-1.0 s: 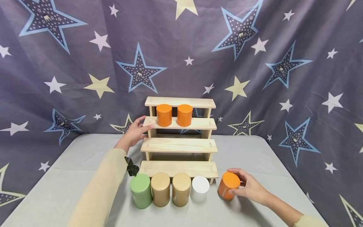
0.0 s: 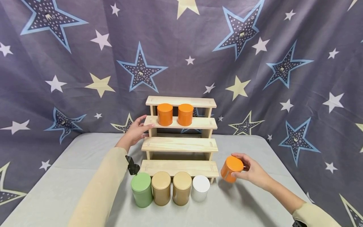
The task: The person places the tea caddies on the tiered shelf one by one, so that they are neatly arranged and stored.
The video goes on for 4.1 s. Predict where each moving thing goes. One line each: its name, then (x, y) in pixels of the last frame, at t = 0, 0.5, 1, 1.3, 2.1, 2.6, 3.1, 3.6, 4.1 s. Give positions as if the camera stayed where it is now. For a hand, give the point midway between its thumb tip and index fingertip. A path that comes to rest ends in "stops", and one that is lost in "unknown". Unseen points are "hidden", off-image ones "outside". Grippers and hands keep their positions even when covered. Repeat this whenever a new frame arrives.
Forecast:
orange tea caddy: (232, 169) (232, 163) (229, 157) (226, 153) (218, 149) (209, 147) (199, 144) (189, 140) (180, 137)
right hand: (227, 164) (228, 158) (224, 152) (221, 148) (213, 143) (205, 142) (194, 138) (185, 134) (175, 132)

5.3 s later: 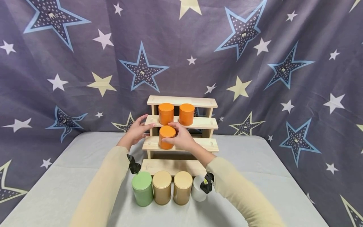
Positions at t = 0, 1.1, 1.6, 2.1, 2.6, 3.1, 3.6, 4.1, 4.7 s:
right hand: (162, 131) (161, 130) (161, 131) (164, 134) (168, 134) (174, 136) (181, 140) (189, 146) (198, 154)

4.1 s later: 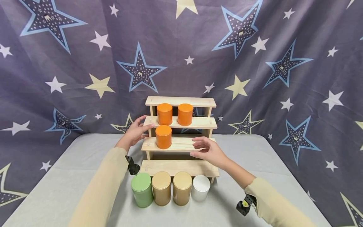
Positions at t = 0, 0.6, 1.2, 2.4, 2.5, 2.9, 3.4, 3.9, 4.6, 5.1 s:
white tea caddy: (200, 188) (200, 188) (200, 188) (200, 188) (200, 188) (200, 188) (200, 188) (203, 188) (207, 182) (208, 174)
right hand: (188, 146) (197, 154) (202, 169) (199, 184) (198, 184) (196, 184) (194, 183) (197, 182) (202, 176) (203, 168)

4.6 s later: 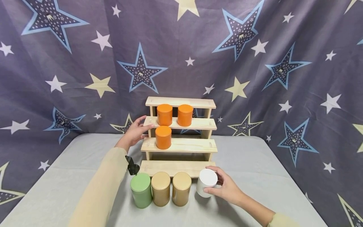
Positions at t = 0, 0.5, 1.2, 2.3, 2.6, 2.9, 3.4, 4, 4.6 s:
white tea caddy: (207, 183) (207, 175) (208, 164) (204, 156) (203, 154) (203, 152) (199, 148) (193, 144) (188, 139)
right hand: (201, 176) (203, 169) (204, 158) (200, 152) (198, 149) (198, 147) (195, 143) (189, 140) (184, 135)

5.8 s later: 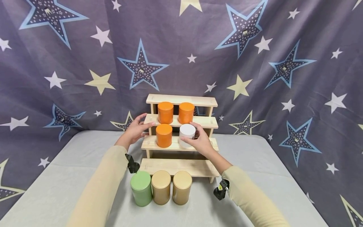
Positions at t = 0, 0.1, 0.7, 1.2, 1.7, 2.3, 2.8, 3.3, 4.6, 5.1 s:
gold tea caddy: (181, 187) (181, 187) (181, 187) (181, 187) (181, 187) (181, 187) (181, 187) (182, 188) (186, 184) (190, 171)
right hand: (182, 130) (182, 130) (184, 131) (188, 133) (195, 141) (188, 171) (182, 180) (179, 179) (182, 174) (186, 161)

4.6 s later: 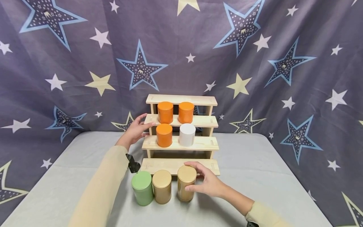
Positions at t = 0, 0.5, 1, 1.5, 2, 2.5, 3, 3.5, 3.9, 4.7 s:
gold tea caddy: (186, 183) (190, 170) (188, 163) (182, 159) (176, 157) (169, 157) (164, 158) stops
right hand: (182, 173) (186, 161) (184, 154) (179, 151) (171, 149) (165, 149) (160, 150) stops

